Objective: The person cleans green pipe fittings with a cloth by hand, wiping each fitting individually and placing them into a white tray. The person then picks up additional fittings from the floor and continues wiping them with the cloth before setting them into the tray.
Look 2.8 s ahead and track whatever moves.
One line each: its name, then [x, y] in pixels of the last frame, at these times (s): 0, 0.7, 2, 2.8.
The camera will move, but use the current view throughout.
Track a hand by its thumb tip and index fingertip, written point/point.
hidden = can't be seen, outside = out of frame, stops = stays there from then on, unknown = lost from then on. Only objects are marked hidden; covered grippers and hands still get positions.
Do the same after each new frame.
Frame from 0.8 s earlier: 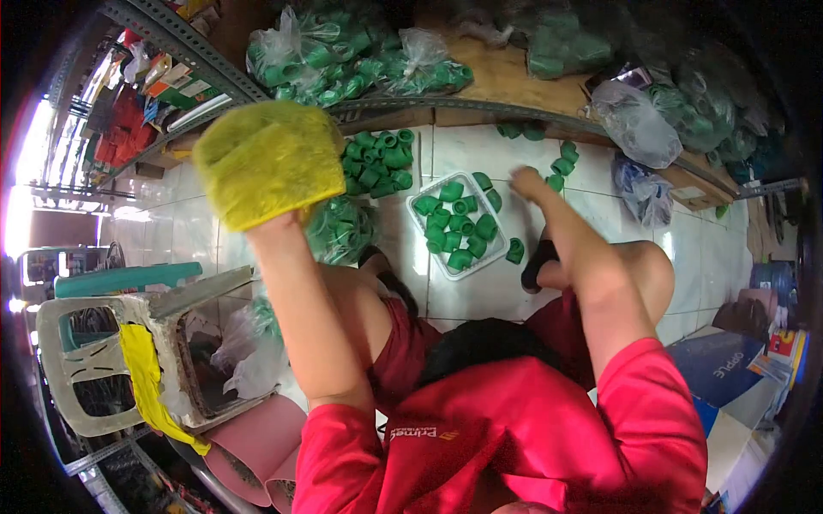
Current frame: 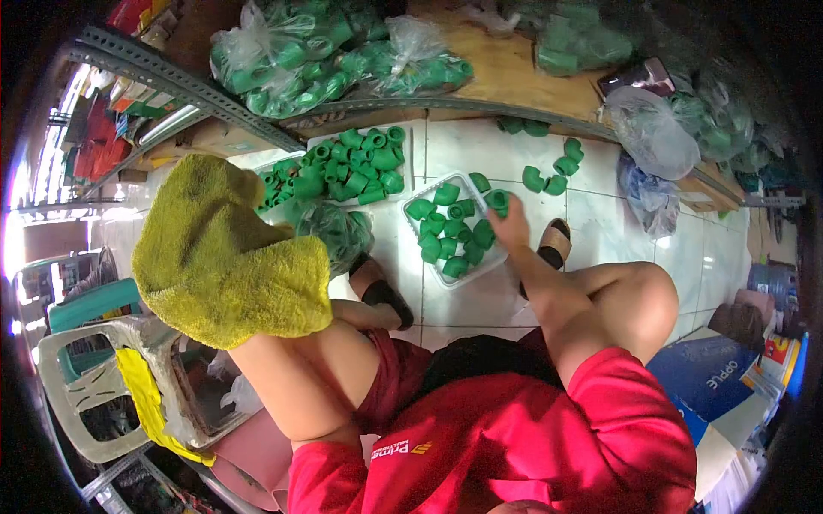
yellow cloth: [225, 257] [291, 221] [368, 228] [383, 221]
green pipe elbow fitting: [498, 202] hidden [387, 175] [386, 198]
left hand: [220, 204]/[205, 194] [315, 202]/[299, 186] [359, 174]/[391, 154] [327, 148]/[382, 129]
right hand: [492, 210]/[506, 193] [510, 215]/[514, 220] [393, 184]/[392, 143] [418, 219]/[409, 165]

